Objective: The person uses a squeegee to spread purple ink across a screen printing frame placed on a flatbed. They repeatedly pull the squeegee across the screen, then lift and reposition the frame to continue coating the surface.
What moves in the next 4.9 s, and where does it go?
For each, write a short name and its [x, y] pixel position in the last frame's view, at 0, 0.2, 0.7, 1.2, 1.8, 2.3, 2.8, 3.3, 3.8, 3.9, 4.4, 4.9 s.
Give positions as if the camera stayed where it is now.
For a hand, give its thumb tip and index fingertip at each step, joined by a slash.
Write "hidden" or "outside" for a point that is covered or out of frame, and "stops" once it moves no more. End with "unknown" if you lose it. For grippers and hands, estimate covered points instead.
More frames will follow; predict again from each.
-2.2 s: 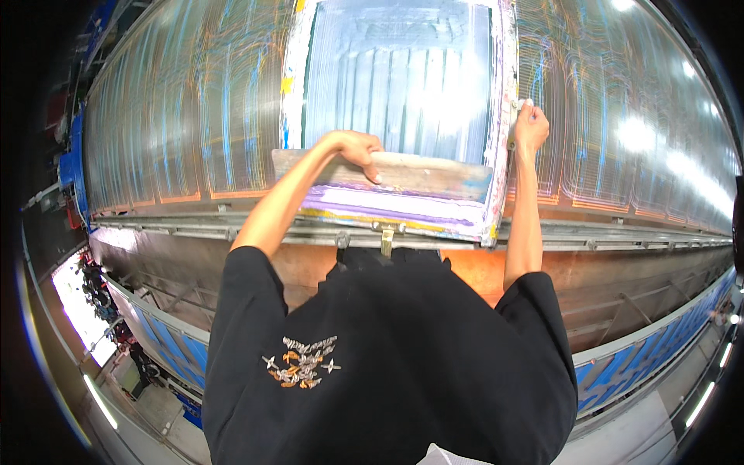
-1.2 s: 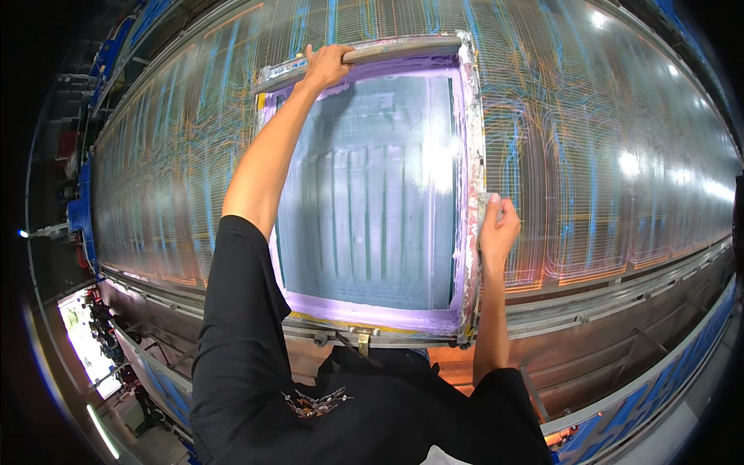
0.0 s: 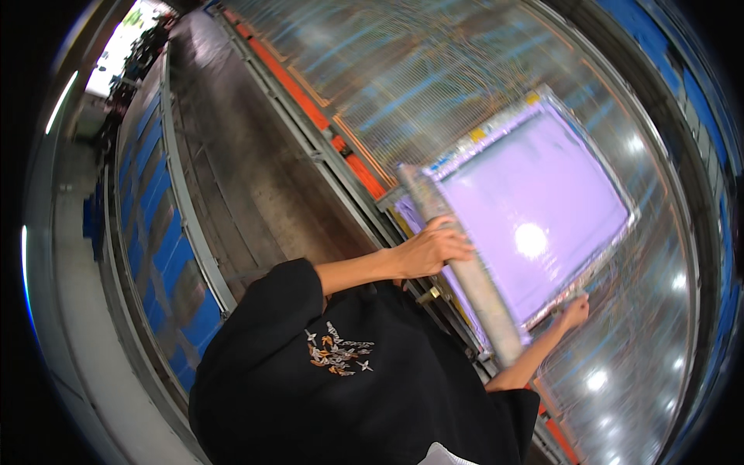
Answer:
long ink-stained squeegee: [465, 262] [498, 180] [321, 127] [312, 131] [310, 139] [294, 135] [288, 132] stops
screen printing frame: [523, 215] [524, 210] [540, 224] [531, 225] [533, 220] [518, 214] [449, 118] [423, 80] [398, 58] [397, 59] [403, 59] [373, 56]
left hand: [435, 257]/[468, 257] [461, 184]/[480, 170] [277, 125]/[298, 136] [282, 123]/[293, 141] [287, 125]/[294, 140] [274, 99]/[250, 107] [375, 98]/[420, 10] [311, 114]/[323, 47] [299, 142]/[280, 77] stops
right hand: [586, 291]/[578, 294] [595, 290]/[587, 291] [616, 288]/[609, 293] [631, 289]/[622, 300] [628, 311]/[620, 321] [636, 281]/[632, 280] outside/[481, 1] [622, 89]/[611, 83] [538, 104]/[542, 101] [539, 106]/[544, 102] [544, 100]/[545, 105] [538, 92]/[532, 95]

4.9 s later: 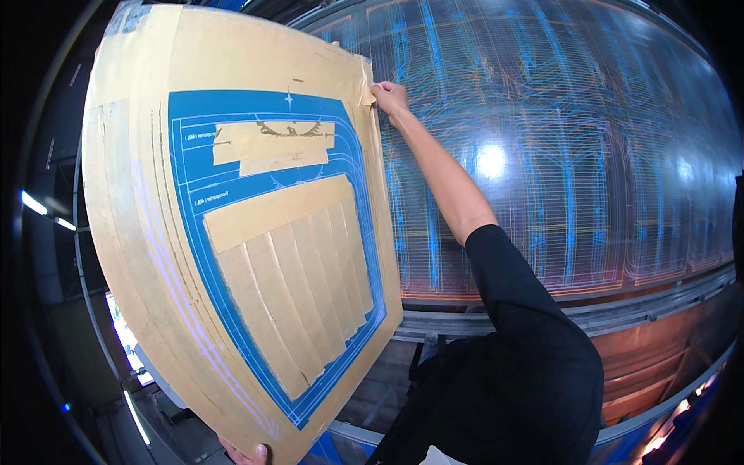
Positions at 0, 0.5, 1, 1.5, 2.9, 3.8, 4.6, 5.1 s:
screen printing frame: [258, 223] [262, 224] [266, 225] [271, 226] [419, 395] [492, 260] [478, 216] [420, 233]
right hand: [366, 84]/[368, 91] [388, 108]/[397, 112] [382, 120]/[387, 115] [403, 133]/[408, 128] [539, 311]/[537, 311] [631, 237]/[626, 236] [613, 190]/[610, 210] [542, 194]/[542, 208]

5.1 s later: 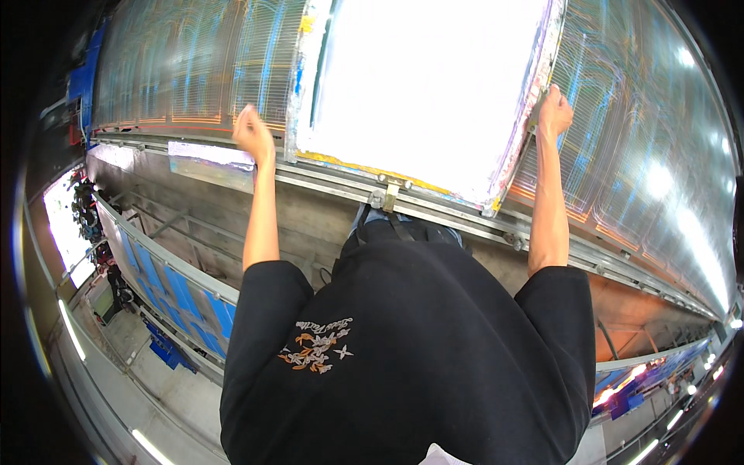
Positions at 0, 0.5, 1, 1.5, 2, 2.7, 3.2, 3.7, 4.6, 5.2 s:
long ink-stained squeegee: [212, 166] [220, 158] [238, 80] [393, 157] [394, 157] outside [408, 99] [397, 161] [394, 171] [405, 172]
screen printing frame: [428, 70] [428, 62] [428, 62] [428, 62] [428, 62] [428, 62] [428, 62] [428, 62] [420, 41] [435, 58]
left hand: [253, 106]/[256, 104] [232, 161]/[251, 170] [238, 157]/[234, 149] [338, 148]/[327, 131] [328, 157]/[343, 128] outside [337, 93]/[353, 76] [326, 147]/[340, 137] [324, 174]/[335, 147] [321, 155]/[337, 139]
right hand: [559, 89]/[551, 103] [560, 108]/[584, 109] [453, 137]/[490, 100] [468, 181]/[479, 170] [473, 187]/[467, 162] outside [485, 137]/[483, 113] [488, 151]/[502, 135] [570, 83]/[560, 95] [560, 100]/[576, 100]

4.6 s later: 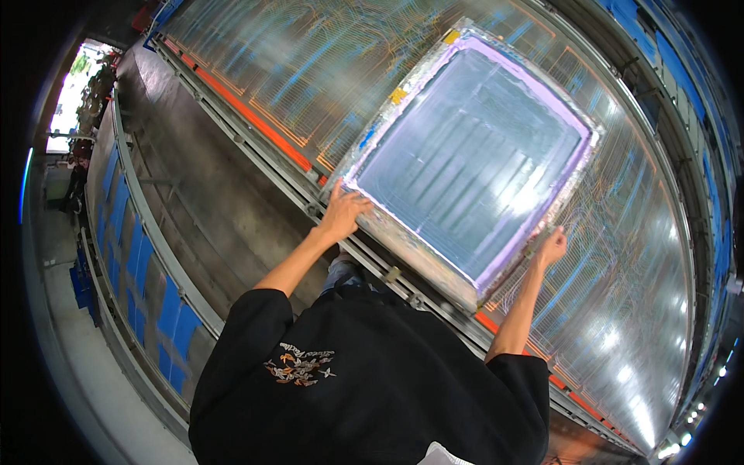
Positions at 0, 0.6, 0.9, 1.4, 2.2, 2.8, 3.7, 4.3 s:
long ink-stained squeegee: [407, 248] [417, 251] [408, 232] [415, 226] [513, 112] [398, 242] [379, 239] [318, 176]
screen printing frame: [471, 160] [476, 178] [472, 168] [472, 168] [472, 168] [472, 168] [466, 159] [393, 93]
left hand: [350, 222]/[370, 207] [360, 206]/[379, 201] [353, 194]/[370, 188] [353, 190]/[379, 171] [457, 67]/[475, 66] [335, 199]/[355, 192] [316, 193]/[341, 185] [262, 141]/[281, 132]
right hand: [562, 228]/[550, 236] [549, 239]/[561, 242] [457, 294]/[466, 278] [467, 280]/[475, 261] [560, 169]/[562, 156] [451, 285]/[474, 270] [567, 243]/[553, 251] [499, 168]/[488, 180]

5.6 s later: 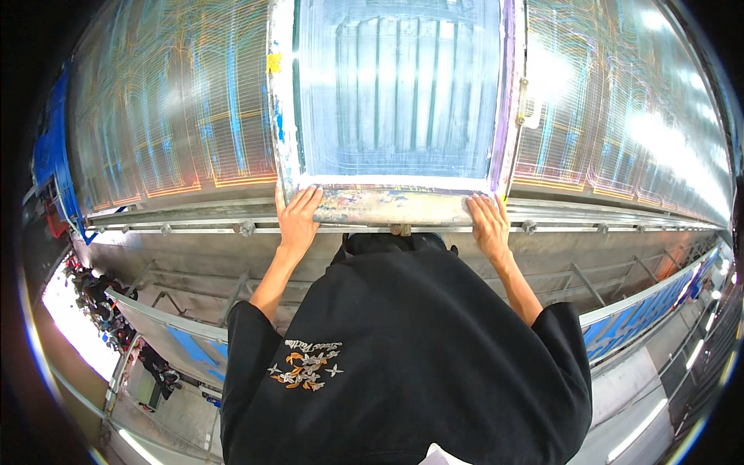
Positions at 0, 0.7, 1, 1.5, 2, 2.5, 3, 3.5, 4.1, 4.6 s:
long ink-stained squeegee: [393, 207] [396, 203] [397, 202] [399, 199] [401, 185] [377, 214] [341, 236] [327, 203] [263, 191] [262, 175]
screen printing frame: [398, 81] [398, 81] [398, 81] [398, 81] [411, 66] [391, 76] [362, 95] [330, 64] [254, 82] [249, 101]
left hand: [312, 215]/[319, 187] outside outside [311, 205]/[319, 181] [313, 198]/[320, 180] [301, 219]/[309, 192] [271, 218]/[280, 195] [261, 209]/[268, 186] [205, 207]/[209, 188] [215, 186]/[215, 173]
right hand: [480, 215]/[472, 195] outside outside [480, 207]/[471, 184] [533, 76]/[543, 80] [564, 81]/[565, 93] [584, 118]/[586, 129] [530, 60]/[533, 71] [389, 43]/[395, 53] [347, 66]/[372, 42]

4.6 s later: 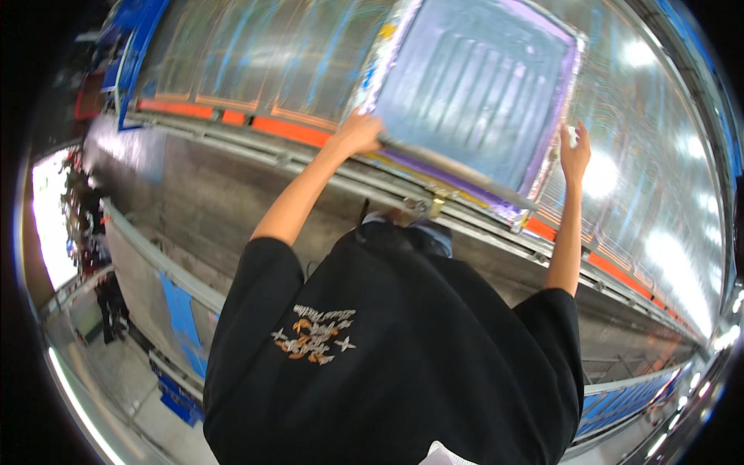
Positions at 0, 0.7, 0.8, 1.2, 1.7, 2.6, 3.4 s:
long ink-stained squeegee: [444, 166] [443, 172] [438, 175] [437, 184] [441, 184] [445, 161] [441, 161]
left hand: [380, 148]/[383, 135] [377, 151]/[387, 142] [369, 157]/[382, 146] [365, 168]/[384, 152] [365, 168]/[384, 152] [382, 146]/[387, 134] [368, 151]/[387, 127]
right hand: [565, 131]/[581, 125] [583, 138]/[576, 149] [579, 135]/[570, 146] [587, 146]/[574, 157] [585, 141]/[572, 155] [516, 181]/[531, 156] [505, 198]/[505, 174]

